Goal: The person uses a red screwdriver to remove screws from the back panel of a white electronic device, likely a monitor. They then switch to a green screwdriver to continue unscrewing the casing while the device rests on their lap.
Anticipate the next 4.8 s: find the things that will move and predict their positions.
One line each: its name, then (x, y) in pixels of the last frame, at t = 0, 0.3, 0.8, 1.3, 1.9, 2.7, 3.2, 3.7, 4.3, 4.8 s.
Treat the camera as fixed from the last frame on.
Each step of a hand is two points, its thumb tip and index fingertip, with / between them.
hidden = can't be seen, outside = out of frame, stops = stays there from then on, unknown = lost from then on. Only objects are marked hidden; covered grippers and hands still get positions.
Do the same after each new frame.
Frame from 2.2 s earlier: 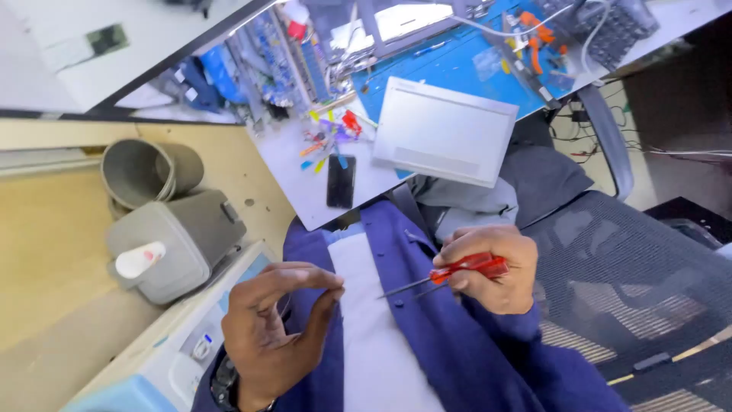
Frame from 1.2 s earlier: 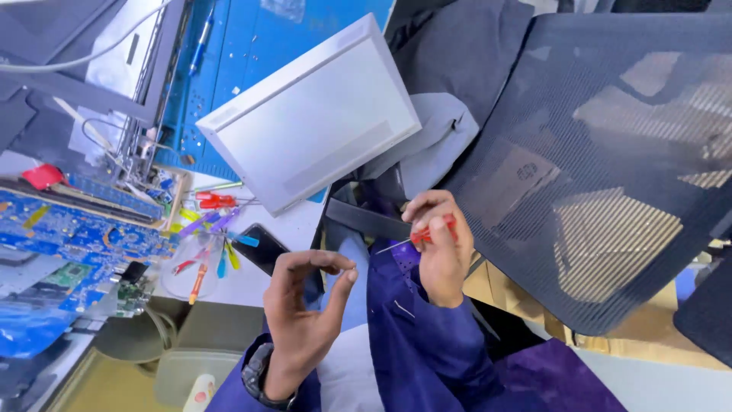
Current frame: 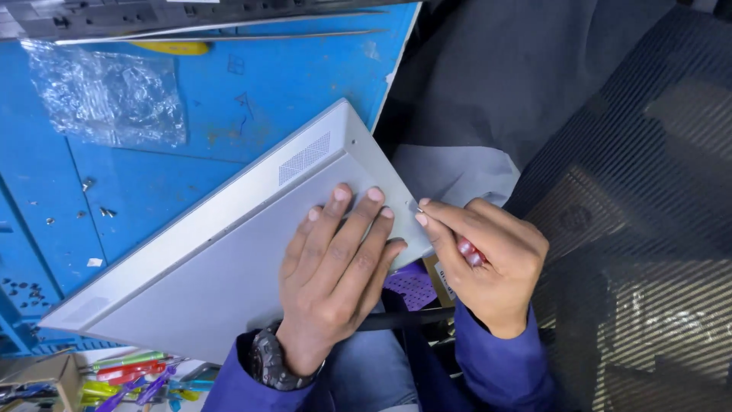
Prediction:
red-handled screwdriver: (464, 246) (447, 248) (441, 249) (515, 245) (503, 250) (482, 237) (477, 239) (474, 241) (490, 254) (486, 257)
red-handled screwdriver: (476, 259) (460, 258) (455, 260) (523, 262) (497, 291) (469, 279) (465, 282) (462, 285) (473, 298) (467, 300)
left hand: (402, 242)/(390, 215) (400, 244)/(391, 216) (388, 248)/(387, 215) (409, 207)/(410, 196) (407, 207)/(409, 203) (409, 203)/(407, 200) (404, 203)/(398, 211) stops
right hand: (425, 209)/(425, 202) (413, 203)/(415, 203) (413, 209)/(411, 201) (475, 230)/(469, 208) (494, 247)/(500, 246) (471, 233)/(477, 223) (468, 233)/(475, 224) (464, 235)/(474, 227) (478, 245)/(488, 244) (474, 248)/(479, 245)

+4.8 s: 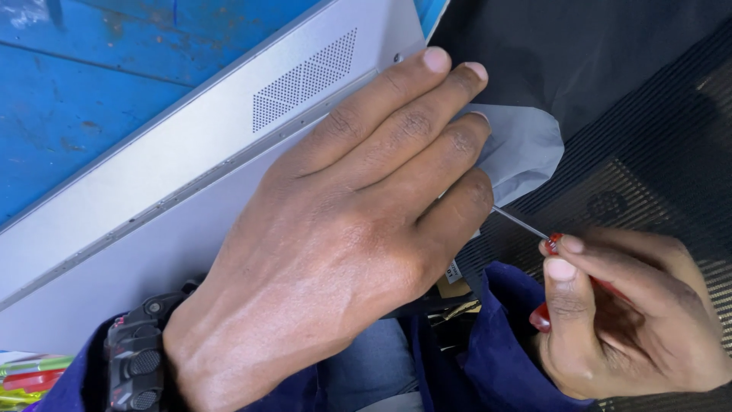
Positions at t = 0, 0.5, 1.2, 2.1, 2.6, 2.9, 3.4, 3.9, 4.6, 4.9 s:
red-handled screwdriver: (574, 259) (560, 250) (564, 249) (584, 248) (591, 253) (590, 255) (570, 256) (599, 249) (606, 256) (600, 243)
red-handled screwdriver: (541, 317) (526, 309) (534, 316) (538, 307) (558, 305) (559, 313) (568, 326) (609, 286) (652, 300) (674, 307)
left hand: (484, 170)/(468, 185) (482, 169)/(473, 184) (484, 167)/(467, 187) (481, 181)/(459, 207) (480, 178)/(453, 209) (489, 175)/(467, 187) (486, 168)/(469, 182) (454, 162)/(459, 189) (454, 180)/(504, 248) (425, 179)/(490, 238)
right hand: (558, 245)/(563, 242) (541, 240)/(551, 231) (558, 250)/(567, 245) (574, 218)/(541, 231) (565, 227)/(573, 232) (557, 248)/(573, 248) (561, 247)/(576, 240) (517, 270)/(610, 240) (538, 252)/(613, 216) (636, 286)/(644, 243)

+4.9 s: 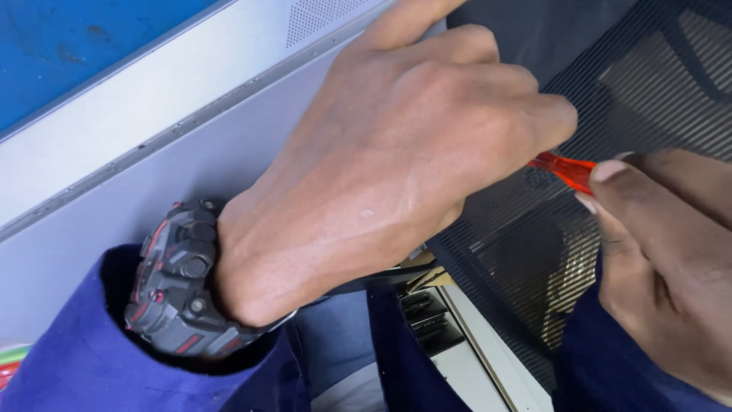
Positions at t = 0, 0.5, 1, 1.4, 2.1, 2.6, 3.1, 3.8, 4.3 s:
red-handled screwdriver: (568, 171) (591, 168) (542, 183) (546, 164) (529, 165) (536, 144) (529, 149) (533, 141) (529, 136)
red-handled screwdriver: (627, 210) (656, 213) hidden hidden hidden hidden hidden hidden hidden
left hand: (438, 111)/(502, 153) (476, 131)/(494, 167) (418, 99)/(568, 43) (432, 132)/(529, 33) (408, 115)/(519, 59) (468, 112)/(590, 11) (474, 98)/(579, 30) (497, 101)/(568, 30) (449, 83)/(570, 19)
right hand: (597, 202)/(603, 165) (551, 215)/(627, 98) (576, 193)/(594, 219) (568, 174)/(572, 162) (541, 162)/(544, 159) (510, 158)/(559, 151) (530, 170)/(553, 135) (522, 164)/(558, 127) (543, 136)/(557, 126)

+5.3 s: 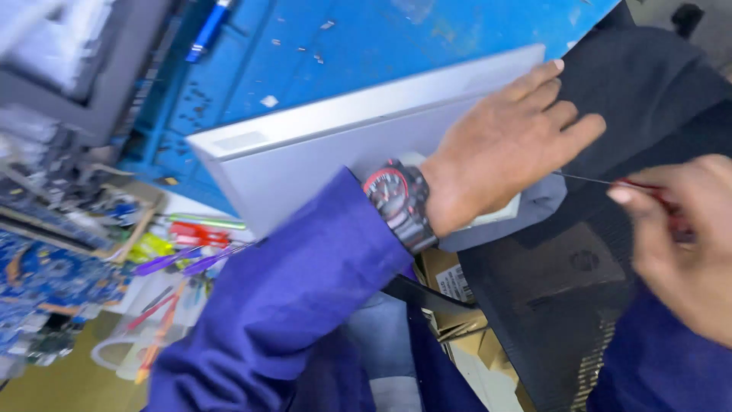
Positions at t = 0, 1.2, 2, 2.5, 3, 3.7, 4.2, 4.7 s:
silver laptop: (372, 160) (390, 171) (388, 156) (384, 155) (378, 147) (412, 159) (411, 166) (411, 166)
red-handled screwdriver: (635, 190) (545, 225) (458, 238) (454, 238) (462, 238) (494, 263) (509, 260) (495, 264)
red-handled screwdriver: hidden (512, 244) (446, 248) (449, 246) (466, 246) (493, 275) (505, 271) (499, 274)
tiny screw: hidden hidden hidden hidden (466, 244) (479, 247) (483, 242) (493, 226)
left hand: (535, 126)/(585, 129) (380, 252)/(384, 205) (340, 204)/(351, 192) (306, 55)/(314, 50) (459, 236)/(469, 237) (471, 236)/(485, 246) (486, 236)/(486, 246) (485, 221)/(498, 216)
right hand: (627, 181)/(626, 191) (514, 214)/(533, 230) (430, 228)/(459, 228) (427, 228)/(457, 224) (435, 232)/(455, 207) (473, 252)/(467, 244) (491, 245)/(485, 242) (495, 232)/(499, 228)

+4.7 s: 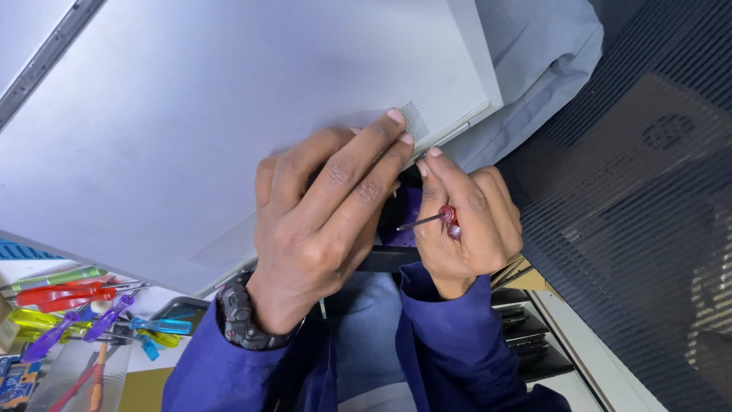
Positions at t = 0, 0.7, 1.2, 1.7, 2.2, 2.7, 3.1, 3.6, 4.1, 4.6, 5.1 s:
red-handled screwdriver: (445, 215) (552, 198) (444, 247) (352, 162) (396, 175) (404, 174) (401, 178) (410, 175) (415, 166) stops
red-handled screwdriver: (454, 230) (507, 218) (407, 261) (519, 244) (502, 224) (497, 222) (484, 216) (472, 207) (477, 217) (464, 212) (453, 209)
left hand: (382, 157)/(406, 140) (425, 229)/(408, 179) (405, 243)/(395, 202) (361, 168)/(337, 163) (418, 163)/(366, 156) (368, 153)/(364, 162) (363, 140)/(360, 165) (332, 138)/(363, 169) (336, 139)/(365, 165) (342, 141)/(366, 163) (344, 137)/(370, 162)
right hand: (430, 164)/(434, 154) (557, 211)/(515, 207) (450, 261)/(396, 237) (498, 237)/(527, 229) (500, 218)/(511, 208) (500, 213)/(509, 203) (489, 211)/(497, 202) (480, 202)/(481, 193) (484, 217)/(490, 203) (469, 210)/(474, 197) (447, 223)/(463, 175)

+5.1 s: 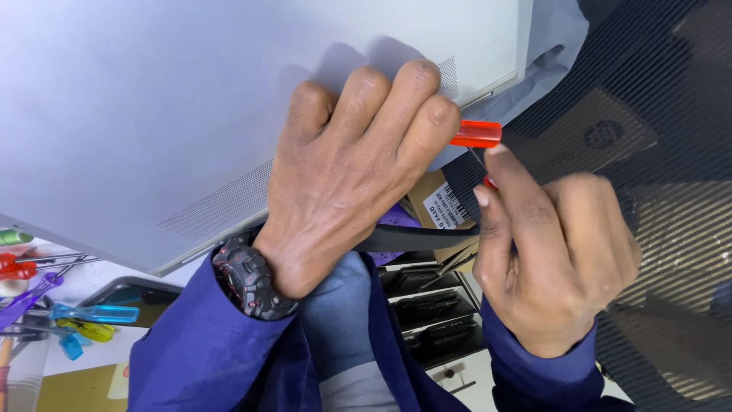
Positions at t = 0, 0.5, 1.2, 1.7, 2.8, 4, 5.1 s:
red-handled screwdriver: (471, 134) (469, 137) (462, 143) (466, 134) (456, 135) (381, 214) (387, 207)
red-handled screwdriver: (489, 182) (508, 199) (456, 194) (504, 204) (509, 203) (491, 196) (479, 176)
left hand: (395, 95)/(417, 126) (400, 93)/(414, 126) (385, 102)/(406, 134) (389, 94)/(410, 125) (407, 180)/(408, 131) (365, 159)/(355, 180) (345, 159)/(359, 178)
right hand: (491, 194)/(496, 150) (467, 209)/(534, 168) (442, 211)/(484, 195) (521, 222)/(524, 208) (501, 219)/(511, 169) (483, 212)/(497, 202) (479, 182)/(509, 215)

